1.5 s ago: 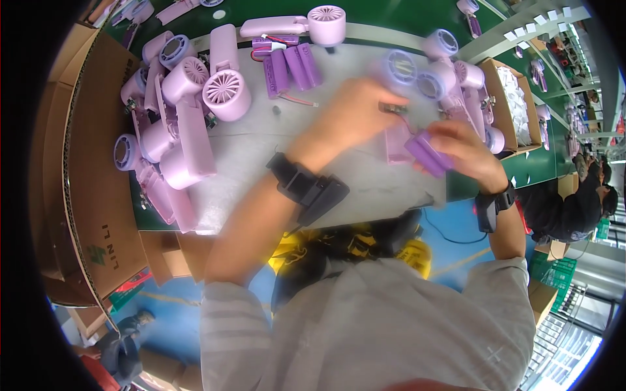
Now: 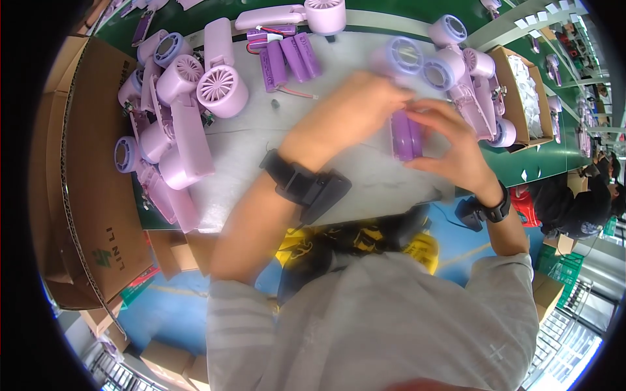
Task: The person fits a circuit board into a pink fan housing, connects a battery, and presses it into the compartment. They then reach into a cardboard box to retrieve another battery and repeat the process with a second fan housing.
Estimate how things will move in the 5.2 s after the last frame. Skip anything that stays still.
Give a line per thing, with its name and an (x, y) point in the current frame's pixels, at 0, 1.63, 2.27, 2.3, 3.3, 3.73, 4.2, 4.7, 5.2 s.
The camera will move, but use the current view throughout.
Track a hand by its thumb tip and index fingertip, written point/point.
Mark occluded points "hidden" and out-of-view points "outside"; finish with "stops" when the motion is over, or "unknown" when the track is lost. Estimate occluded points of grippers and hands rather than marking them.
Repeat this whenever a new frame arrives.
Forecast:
pink handheld fan housing: (404, 96) (399, 93) (395, 32) (394, 13) outside stops
purple battery pack: (407, 135) (395, 141) (398, 64) (398, 33) hidden hidden (467, 2) stops
pink handheld fan housing: hidden hidden hidden hidden outside outside (402, 104) (400, 113) (403, 109)
purple battery pack: (301, 57) (301, 57) (301, 57) (301, 57) (301, 57) (301, 57) (301, 57) (301, 57) (319, 62)
left hand: (398, 104)/(413, 92) (399, 129)/(407, 93) (401, 100)/(404, 61) (401, 99)/(403, 59) (420, 100)/(424, 90) (405, 48)/(383, 15) (399, 107)/(390, 77) (402, 106)/(396, 95) (397, 113)/(392, 102)
right hand: (412, 166)/(409, 115) (405, 131)/(399, 100) (412, 102)/(408, 62) (416, 76)/(414, 38) outside outside (368, 27)/(369, 15) (301, 43)/(306, 36) (328, 37)/(331, 34)

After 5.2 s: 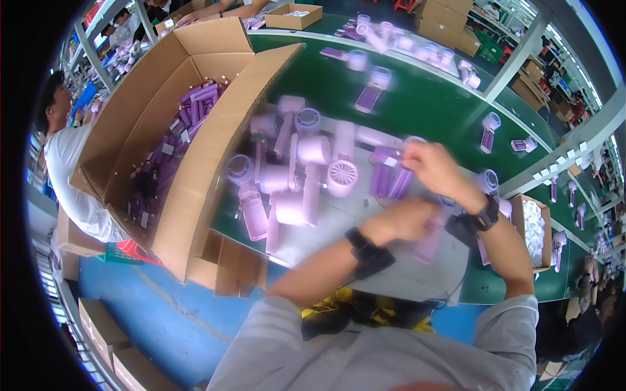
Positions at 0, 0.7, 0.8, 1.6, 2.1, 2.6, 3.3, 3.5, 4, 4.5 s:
pink handheld fan housing: (434, 229) (432, 230) (432, 230) (432, 227) (431, 219) (418, 217) stops
purple battery pack: (402, 181) (401, 178) (403, 178) (408, 173) (463, 235) (443, 224) hidden hidden hidden (448, 226)
left hand: (430, 231)/(429, 222) (428, 232)/(429, 221) (428, 231)/(429, 222) (425, 231)/(425, 223) (422, 226)/(426, 212) (403, 230)/(411, 213) (404, 225)/(411, 212) (414, 225)/(417, 217) (414, 212)/(414, 209) (404, 217)/(414, 202)
right hand: (404, 162)/(407, 160) (399, 152)/(402, 151) (403, 153)/(405, 152) (427, 152)/(425, 152) (447, 201)/(442, 199) (421, 226)/(426, 207) (422, 223)/(422, 212) (424, 221)/(422, 210) (420, 220)/(422, 214) (418, 225)/(418, 219)

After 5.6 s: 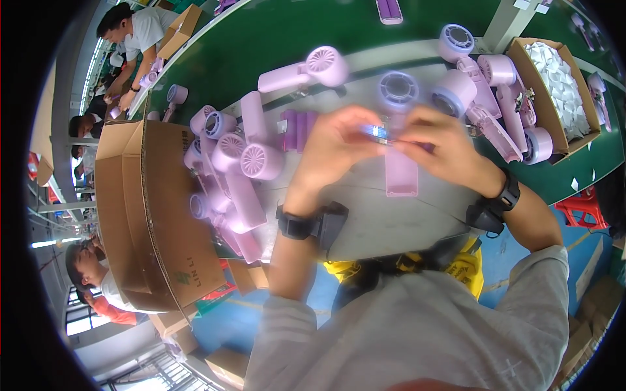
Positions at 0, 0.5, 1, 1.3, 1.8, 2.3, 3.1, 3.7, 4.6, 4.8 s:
pink handheld fan housing: (400, 140) (402, 141) (405, 140) (407, 141) (406, 141) (405, 139) (407, 139) (409, 138) (416, 138) (417, 138)
purple battery pack: (426, 147) (423, 143) (427, 140) (427, 140) (425, 140) (431, 137) (434, 142) (435, 142) (445, 153) (449, 154)
left hand: (383, 153)/(379, 127) (384, 148)/(395, 120) (381, 144)/(389, 125) (384, 144)/(393, 125) (385, 146)/(393, 127) (394, 147)/(396, 121) (397, 150)/(399, 123) (401, 150)/(401, 124) (402, 138)/(420, 127) (403, 142)/(421, 127)
right hand: (402, 150)/(402, 144) (400, 146)/(398, 119) (402, 145)/(401, 116) (403, 143)/(400, 118) (404, 141)/(401, 119) (411, 133)/(410, 119) (415, 139)/(413, 126) (419, 137)/(418, 126) (434, 162)/(424, 133) (447, 165)/(436, 140)

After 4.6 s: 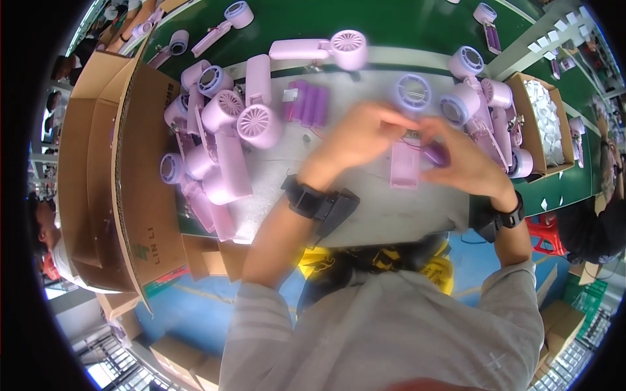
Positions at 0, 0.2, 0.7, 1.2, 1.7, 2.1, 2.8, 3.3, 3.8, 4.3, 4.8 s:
pink handheld fan housing: (409, 135) (395, 141) (393, 144) (388, 144) (390, 145) (390, 150) (383, 151) (375, 154) (373, 155) (368, 150) (379, 144)
purple battery pack: (435, 153) (429, 160) (423, 163) (422, 161) (423, 164) (422, 166) (419, 168) (418, 189) (410, 184) (394, 174) (394, 169)
left hand: (396, 133)/(414, 126) (396, 137)/(416, 126) (401, 141)/(418, 125) (401, 140)/(417, 125) (400, 141)/(416, 125) (403, 140)/(419, 125) (403, 141)/(419, 123) (410, 144)/(422, 126) (411, 139)/(421, 127) (410, 138)/(421, 129) (406, 135)/(423, 127)
right hand: (423, 160)/(419, 132) (438, 164)/(429, 141) (448, 161)/(448, 151) (447, 167)/(449, 162) (445, 167)/(447, 158) (448, 166)/(447, 154) (443, 166)/(440, 137) (447, 184)/(430, 144) (440, 204)/(431, 135) (423, 197)/(419, 144) (420, 189)/(421, 154)

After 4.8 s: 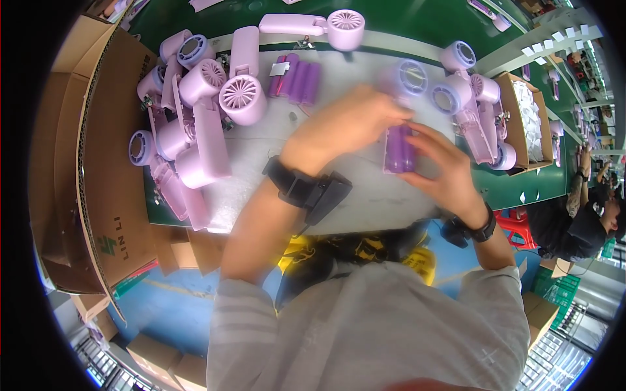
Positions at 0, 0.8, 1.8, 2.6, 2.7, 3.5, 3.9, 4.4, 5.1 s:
pink handheld fan housing: (404, 115) (420, 125) (395, 29) outside stops
purple battery pack: (400, 149) (391, 152) (392, 55) (471, 30) stops
pink handheld fan housing: outside outside outside (380, 31) (370, 41) (382, 143) (390, 125) (394, 116) (387, 113)
purple battery pack: (284, 75) (284, 75) (284, 75) (284, 75) (284, 75) (298, 84) (415, 79) (412, 128) (411, 118)
left hand: (394, 120)/(411, 112) (393, 144)/(406, 115) (390, 85)/(391, 65) (403, 78)/(402, 70) (399, 74)/(398, 64) (401, 118)/(400, 108) (393, 122)/(389, 111) (378, 119)/(372, 112) (368, 130)/(368, 118)
right hand: (404, 176)/(408, 140) (396, 153)/(401, 125) (391, 65)/(399, 44) (425, 56)/(432, 53) (429, 69)/(434, 64) (314, 78)/(313, 73) (444, 5)/(418, 17) (388, 127)/(400, 109) (385, 124)/(397, 69)

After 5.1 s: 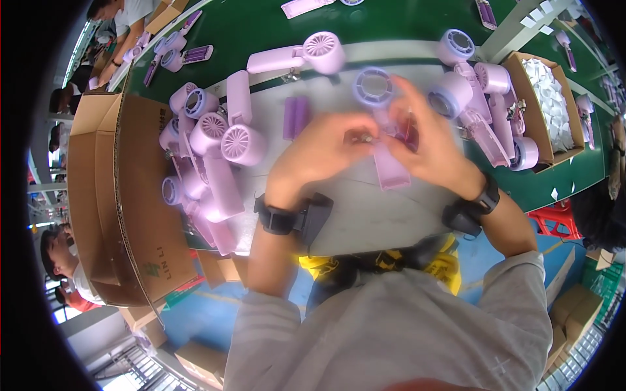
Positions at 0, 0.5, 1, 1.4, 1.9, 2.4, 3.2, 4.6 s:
purple battery pack: (407, 135) (396, 146) (392, 146) (406, 144) (412, 147) (408, 147) (401, 146) (406, 146)
left hand: (374, 149)/(372, 137) (363, 155)/(368, 138) (370, 155)/(367, 139) (374, 153)/(384, 138) (379, 148)/(390, 141) (387, 151)/(387, 136) (376, 138)/(377, 133) (364, 143)/(370, 126)
right hand: (390, 141)/(388, 83) (384, 150)/(371, 104) (387, 148)/(372, 105) (396, 145)/(384, 104) (403, 145)/(389, 102) (393, 150)/(378, 98) (390, 155)/(386, 133) (387, 147)/(382, 140)

